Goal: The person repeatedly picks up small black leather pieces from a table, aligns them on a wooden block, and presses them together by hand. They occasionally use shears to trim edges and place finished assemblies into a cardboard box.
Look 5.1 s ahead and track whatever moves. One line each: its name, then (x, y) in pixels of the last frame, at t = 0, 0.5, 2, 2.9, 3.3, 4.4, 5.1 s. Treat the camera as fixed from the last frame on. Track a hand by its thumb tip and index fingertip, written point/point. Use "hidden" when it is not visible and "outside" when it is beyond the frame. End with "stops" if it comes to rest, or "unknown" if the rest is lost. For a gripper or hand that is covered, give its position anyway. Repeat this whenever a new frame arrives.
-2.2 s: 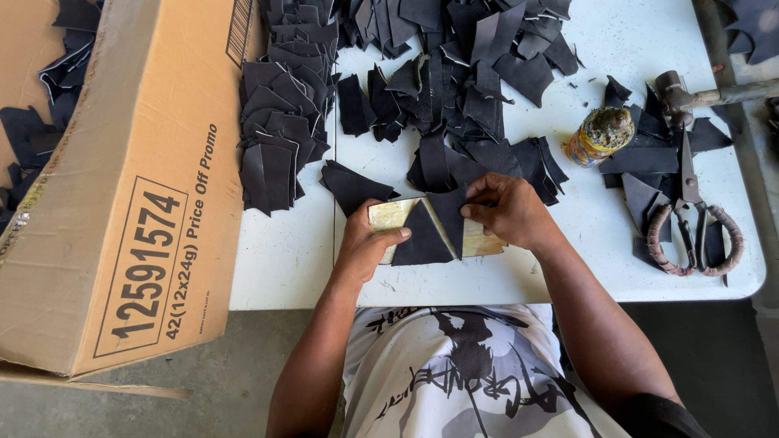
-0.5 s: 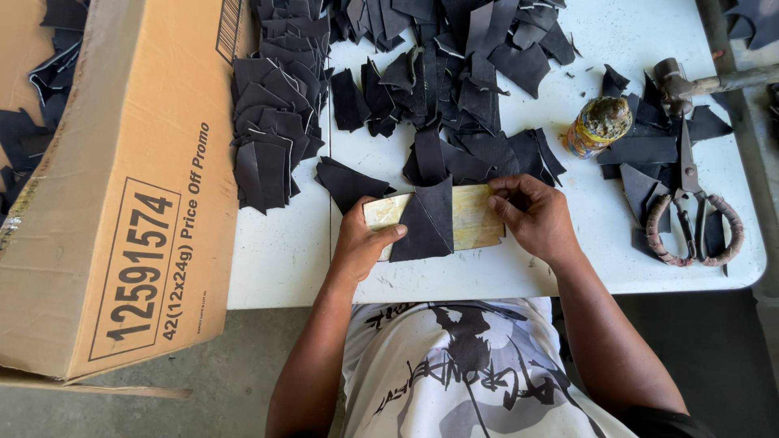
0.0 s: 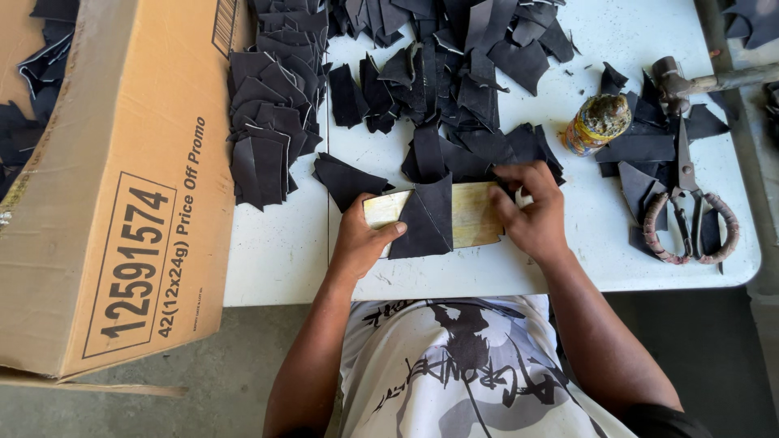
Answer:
broad triangular black leather piece: (417, 234) (415, 234) (441, 247) (428, 208) (430, 197) (441, 197) (430, 182)
tapered black leather piece: (437, 202) (432, 208) (476, 244) (480, 198) (475, 196) (490, 189) (480, 168)
left hand: (403, 226)/(389, 204) (405, 226)/(374, 186) (452, 216)/(451, 218) (433, 203)/(443, 186) (445, 194)/(442, 177) (454, 205)/(446, 179) (449, 195)/(440, 179)
right hand: (493, 192)/(499, 175) (433, 207)/(438, 184) (468, 219)/(467, 213) (480, 203)/(473, 194) (471, 198)/(466, 193) (481, 208)/(479, 204) (475, 210)/(482, 208)

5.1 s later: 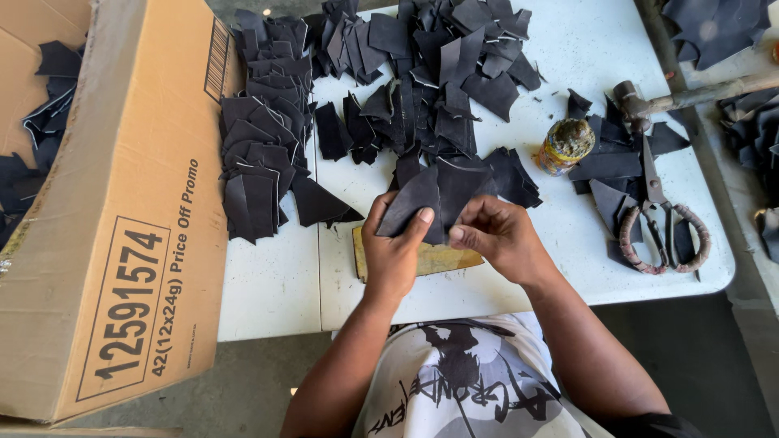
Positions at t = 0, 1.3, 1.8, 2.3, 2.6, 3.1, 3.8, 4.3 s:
broad triangular black leather piece: (413, 207) (415, 216) (422, 215) (418, 219) (415, 217) (418, 219) (417, 210) (417, 251)
tapered black leather piece: (459, 192) (467, 206) (470, 201) (467, 206) (458, 195) (463, 200) (457, 190) (443, 224)
left hand: (431, 218)/(422, 204) (433, 239)/(419, 203) (439, 233)/(437, 220) (436, 246)/(436, 209) (435, 249)/(430, 209) (438, 245)/(431, 221) (435, 236)/(436, 223) (427, 242)/(435, 219)
right hand: (457, 232)/(463, 229) (456, 241)/(450, 235) (454, 226)/(455, 229) (462, 248)/(459, 244) (462, 244)/(461, 237) (455, 244)/(459, 243) (458, 231)/(462, 232) (452, 259)/(460, 256)

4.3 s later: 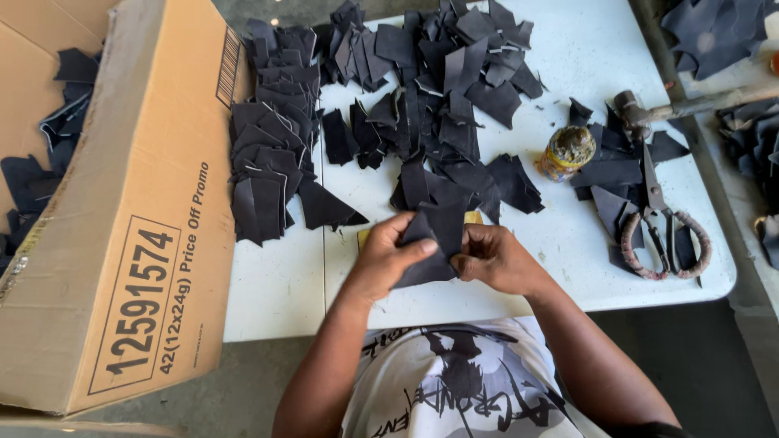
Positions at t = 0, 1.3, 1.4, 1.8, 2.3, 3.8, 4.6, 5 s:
broad triangular black leather piece: (420, 255) (413, 252) (414, 254) (413, 254) (412, 254) (281, 214) hidden hidden
tapered black leather piece: (447, 229) (437, 224) (438, 225) (434, 226) (433, 228) (305, 198) hidden hidden
left hand: (430, 246)/(438, 224) (425, 268)/(416, 240) (422, 269)/(416, 238) (420, 266)/(411, 235) (423, 269)/(409, 236) (280, 214)/(271, 200) (340, 223)/(335, 212) (346, 220)/(336, 203)
right hand: (455, 264)/(462, 261) (432, 277)/(429, 233) (430, 271)/(428, 228) (428, 273)/(422, 230) (434, 277)/(427, 237) (455, 273)/(453, 264) (390, 283)/(376, 258) (371, 269)/(359, 227)

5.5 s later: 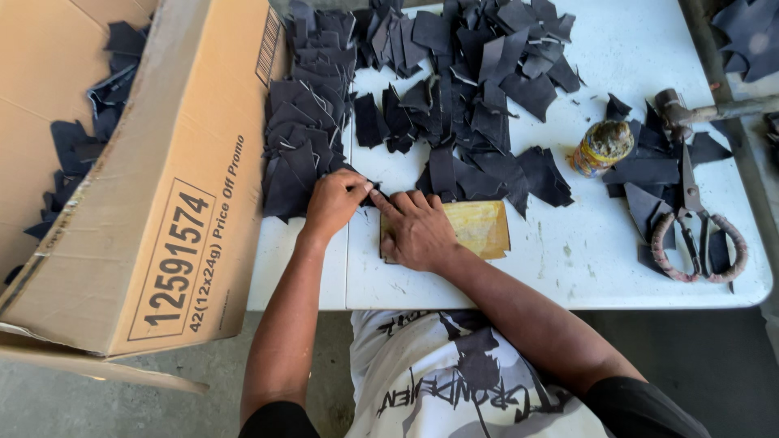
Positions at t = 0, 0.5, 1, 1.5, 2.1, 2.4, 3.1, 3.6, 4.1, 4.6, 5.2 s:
yellowish rectangular template board: (446, 231) (446, 231) (448, 233) (446, 230) (450, 228) (450, 225) (448, 225) (462, 254) (482, 256) (465, 259) (407, 249)
triangular black leather piece: (354, 186) (333, 141) (428, 243) (430, 239) (442, 235) (441, 233) (444, 233) (461, 263) (478, 266) (464, 269) (401, 255)
left hand: (368, 184)/(366, 183) (307, 139)/(313, 146) (413, 243)/(390, 206) (416, 231)/(405, 201) (426, 231)/(419, 210) (425, 228)/(414, 209) (427, 231)/(417, 212) (444, 261)/(428, 240) (462, 272)/(458, 248) (447, 267)/(439, 238) (384, 252)/(374, 227)
right hand: (390, 239)/(377, 190) (386, 235)/(383, 206) (471, 266)/(483, 213) (474, 269)/(480, 217) (471, 268)/(470, 238) (479, 260)/(480, 224) (475, 263)/(476, 223) (467, 253)/(490, 169) (483, 245)/(498, 177) (467, 255)/(469, 187) (469, 211)/(453, 187)

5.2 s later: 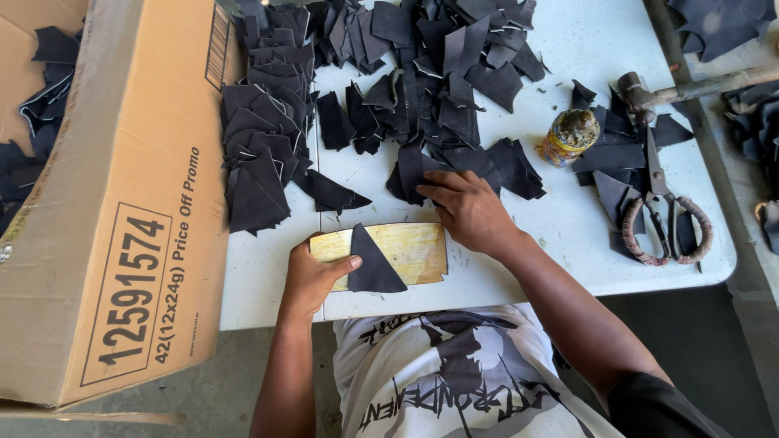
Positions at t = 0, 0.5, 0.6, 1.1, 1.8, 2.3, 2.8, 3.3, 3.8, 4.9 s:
yellowish rectangular template board: (380, 255) (368, 266) (366, 265) (411, 266) (432, 246) (428, 244) (398, 241) (399, 241) (396, 252) (395, 252)
triangular black leather piece: (371, 265) (356, 275) (355, 275) (397, 274) (418, 254) (414, 253) (391, 250) (391, 250) (386, 262) (385, 260)
pointed black leather wedge: (332, 192) (323, 189) (321, 189) (444, 184) (464, 184) (464, 184) (464, 184) (464, 184) (464, 186) (542, 207)
curved black leather strip: hidden hidden hidden hidden (487, 196) (527, 185) (518, 216) (540, 230) hidden (541, 271)
left hand: (358, 260)/(346, 235) (343, 267)/(333, 244) (342, 267)/(333, 247) (385, 264)/(378, 246) (405, 245)/(397, 227) (401, 244)/(393, 228) (376, 246)/(368, 227) (378, 244)/(369, 224) (372, 252)/(364, 229) (373, 252)/(365, 231)
right hand: (441, 212)/(422, 189) (338, 204)/(338, 168) (339, 209)/(338, 181) (470, 190)/(458, 168) (478, 202)/(486, 192) (528, 195)/(536, 187) (519, 230)/(517, 192) (542, 231)/(553, 203) (470, 199)/(461, 167) (558, 204)/(571, 192)

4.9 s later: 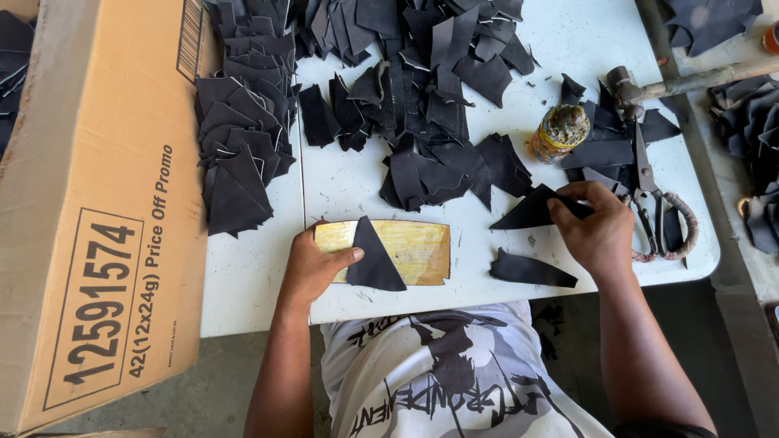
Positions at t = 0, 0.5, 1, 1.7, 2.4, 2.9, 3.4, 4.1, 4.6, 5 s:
curved black leather strip: (531, 270) (522, 242) (518, 248) stops
narrow angular black leather piece: hidden hidden hidden (450, 167) (460, 190) (480, 172) (459, 188) (392, 225) (387, 226) (385, 226)
right hand: (547, 202)/(561, 190) (520, 265)/(515, 231) (438, 195)/(454, 160) (469, 169)/(475, 160) (488, 200)/(497, 189) (486, 188)/(495, 172) (475, 191)/(472, 179) (405, 220)/(401, 205) (398, 220)/(394, 204) (398, 220)/(393, 203)

